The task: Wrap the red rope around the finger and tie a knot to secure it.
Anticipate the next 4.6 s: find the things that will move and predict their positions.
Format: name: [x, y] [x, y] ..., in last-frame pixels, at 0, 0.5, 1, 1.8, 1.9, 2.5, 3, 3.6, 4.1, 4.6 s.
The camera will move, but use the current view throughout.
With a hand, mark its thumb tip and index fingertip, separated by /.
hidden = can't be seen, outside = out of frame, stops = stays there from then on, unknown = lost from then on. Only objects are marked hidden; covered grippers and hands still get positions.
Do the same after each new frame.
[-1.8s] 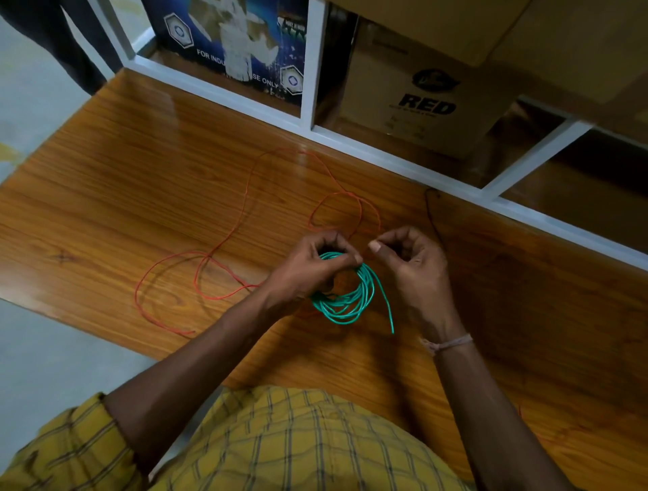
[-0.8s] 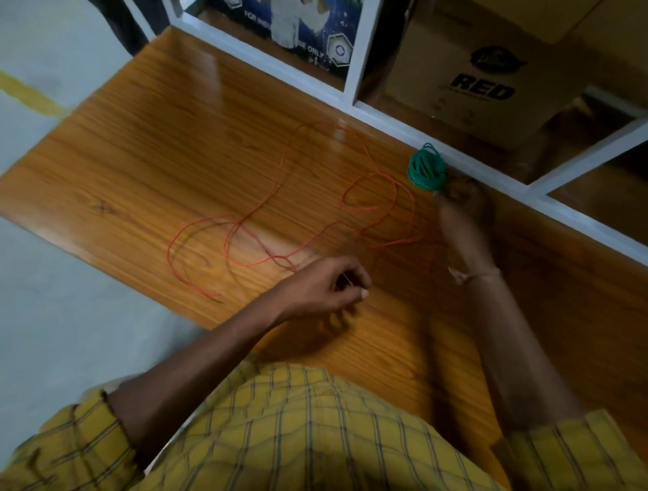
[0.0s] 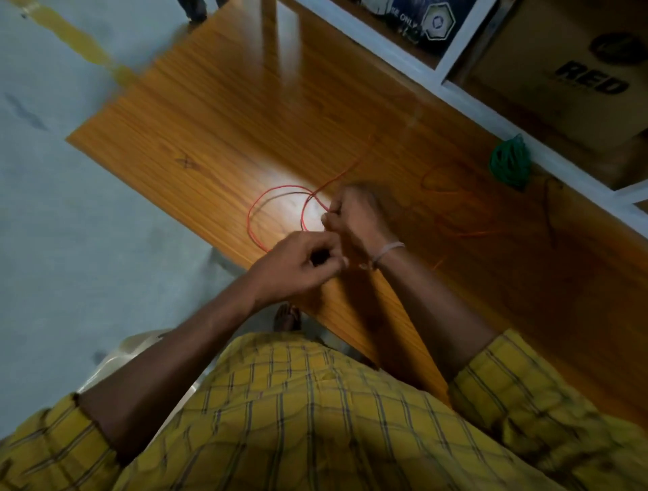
red rope: [319, 202] [346, 187] [443, 224] [505, 271] [497, 294] [525, 251] [487, 233] [483, 236] [466, 214] [498, 249]
left hand: [345, 258]/[333, 268] [300, 207]/[302, 209] [403, 226]/[392, 222] [539, 203]/[573, 175] [534, 216]/[559, 184] [522, 254]/[553, 268] [500, 190]/[523, 172] [484, 232]/[514, 239] [480, 176]/[497, 159] [493, 245]/[514, 247]
right hand: [328, 221]/[340, 227] [371, 214]/[373, 211] [455, 237]/[449, 243] [493, 283]/[489, 287] [479, 307]/[475, 302] outside/[642, 224] [468, 287]/[454, 309] [591, 201]/[571, 207] [446, 295]/[434, 320] [638, 217]/[618, 229]

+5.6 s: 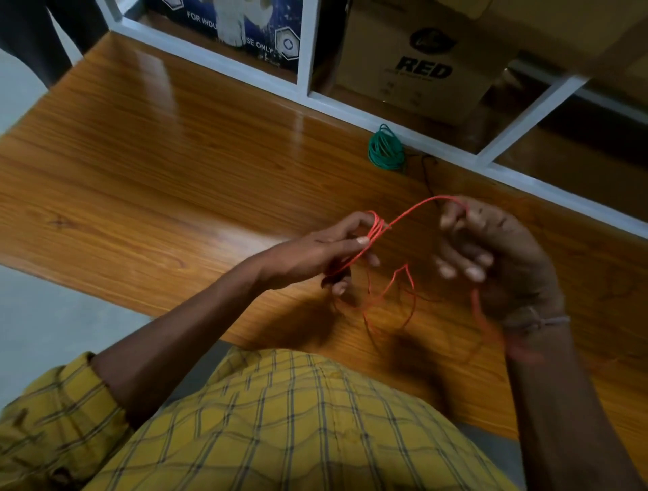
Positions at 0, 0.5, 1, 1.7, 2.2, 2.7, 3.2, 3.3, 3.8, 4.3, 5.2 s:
red rope: [371, 239] [357, 212] [428, 253] [461, 246] [462, 228] [419, 264] [377, 226] [380, 228] [406, 280] [399, 243] [416, 251]
left hand: [365, 240]/[384, 229] [361, 199]/[400, 183] [424, 252]/[440, 238] [476, 238]/[516, 236] [453, 223]/[461, 203] [428, 253]/[458, 267] [379, 207]/[402, 197] [380, 211]/[395, 194] [402, 282]/[425, 278] [404, 225]/[436, 209] [423, 239]/[460, 249]
right hand: [458, 215]/[436, 230] [375, 257]/[367, 277] [411, 334]/[414, 341] [482, 275]/[471, 292] [477, 346]/[469, 339] [491, 243]/[477, 260] [363, 321]/[356, 345] [354, 359]/[353, 366] [504, 244]/[487, 262] [387, 304]/[373, 317] [462, 223]/[455, 235]

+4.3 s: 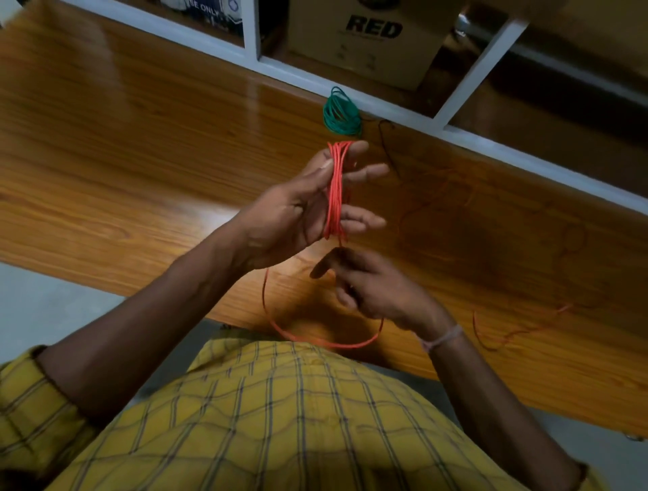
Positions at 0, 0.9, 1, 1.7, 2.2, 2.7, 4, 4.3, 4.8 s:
red rope: [335, 190] [355, 199] [349, 184] [319, 133] [342, 189] [332, 223] [342, 218] [332, 200] [317, 157]
left hand: [333, 166]/[368, 151] [354, 181]/[394, 191] [349, 164]/[398, 171] [333, 144]/[324, 123] [341, 200]/[351, 198] [337, 206]/[376, 220] [342, 203]/[368, 214] [335, 174]/[376, 179] [324, 172]/[328, 148]
right hand: [330, 256]/[318, 271] [403, 172]/[395, 184] [385, 186]/[376, 198] [364, 289]/[366, 263] [417, 199]/[414, 205] [386, 172]/[377, 192] [421, 174]/[403, 183] [352, 214]/[344, 226] [348, 264]/[348, 268]

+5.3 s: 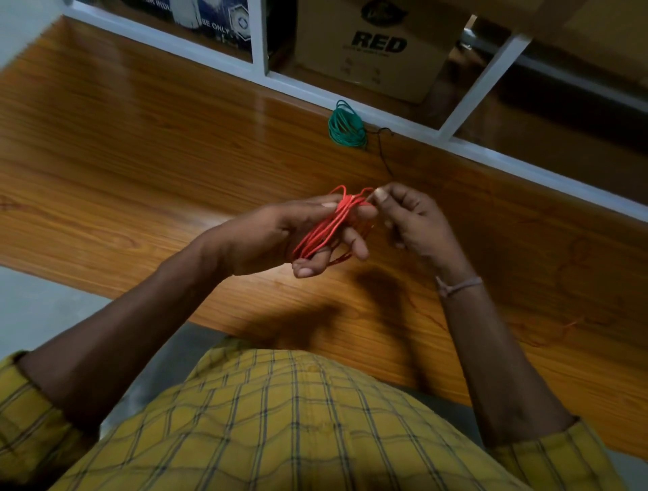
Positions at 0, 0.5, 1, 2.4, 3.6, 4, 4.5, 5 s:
red rope: [329, 225] [316, 173] [335, 232] [334, 224] [318, 209] [309, 186] [325, 236] [317, 190]
left hand: [331, 208]/[370, 215] [321, 164]/[328, 135] [338, 219]/[371, 216] [339, 204]/[384, 210] [316, 183]/[361, 188] [309, 171]/[313, 154] [332, 222]/[356, 226] [313, 160]/[348, 159]
right hand: [380, 192]/[371, 208] [313, 317]/[305, 309] [388, 196]/[383, 210] [372, 205]/[369, 213] [352, 209]/[341, 224] [302, 298]/[303, 284] [390, 196]/[377, 205] [303, 276]/[305, 288]

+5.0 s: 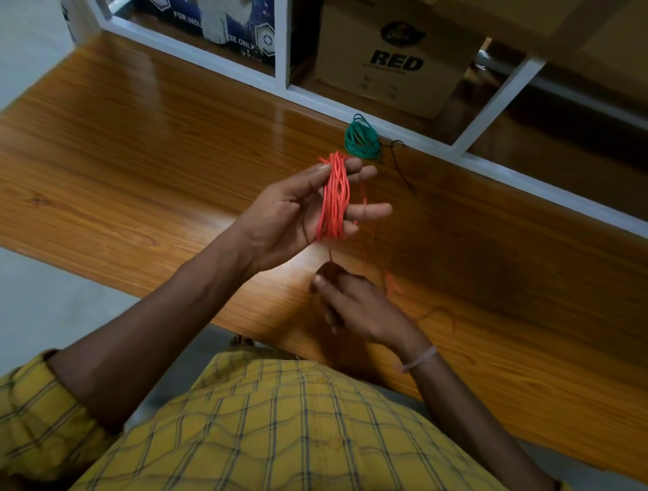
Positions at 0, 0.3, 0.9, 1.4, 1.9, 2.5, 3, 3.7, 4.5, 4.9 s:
red rope: [334, 197] [316, 185] [335, 218] [332, 207] [329, 251] [326, 207] [331, 242] [320, 195] [344, 223] [325, 218]
left hand: [333, 168]/[366, 168] [322, 195]/[324, 171] [338, 196]/[383, 204] [335, 199]/[340, 195] [330, 236]/[364, 240] [330, 193]/[342, 185] [338, 235]/[358, 231] [328, 189]/[330, 185] [340, 200]/[388, 209] [325, 197]/[347, 214]
right hand: [317, 280]/[317, 292] [338, 301]/[338, 296] [357, 218]/[347, 230] [331, 297]/[336, 294] [414, 185]/[408, 193] [312, 296]/[306, 296] [396, 181]/[390, 191] [324, 277]/[314, 274] [423, 172]/[411, 191] [411, 207]/[385, 232]

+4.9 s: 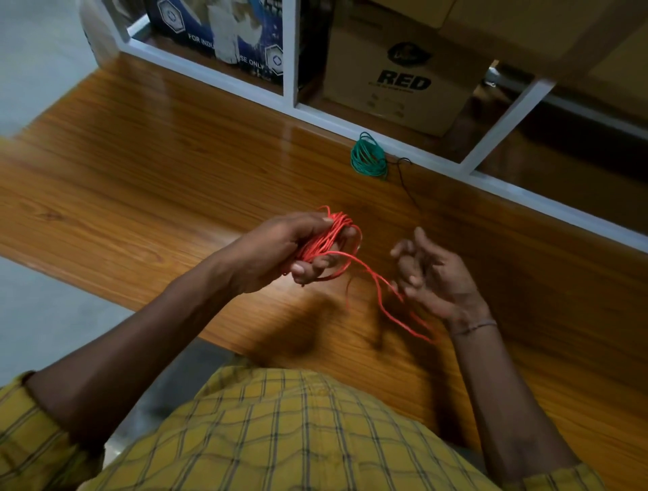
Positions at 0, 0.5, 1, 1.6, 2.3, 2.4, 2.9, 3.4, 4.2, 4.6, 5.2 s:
red rope: [326, 241] [313, 226] [348, 247] [318, 187] [339, 236] [340, 236] [349, 245] [351, 241] [347, 244] [352, 248] [344, 263]
short black tie wire: [402, 179] [402, 179] [402, 179] [402, 179] [402, 179] [402, 179] [402, 179] [402, 179] [404, 174] [409, 178] [400, 236]
left hand: [326, 220]/[349, 237] [313, 208]/[331, 218] [340, 228]/[371, 242] [330, 194]/[330, 197] [334, 194]/[342, 235] [334, 195]/[337, 233] [351, 204]/[345, 231] [356, 201]/[352, 214] [341, 209]/[336, 213] [344, 213]/[339, 218] [337, 228]/[333, 235]
right hand: [415, 229]/[388, 256] [374, 276]/[364, 283] [393, 198]/[386, 209] [325, 274]/[327, 277] [369, 209]/[367, 189] [373, 211]/[360, 182] [379, 216]/[364, 232] [374, 220]/[365, 209] [409, 192]/[410, 191] [421, 198]/[425, 198] [419, 252]/[409, 245]

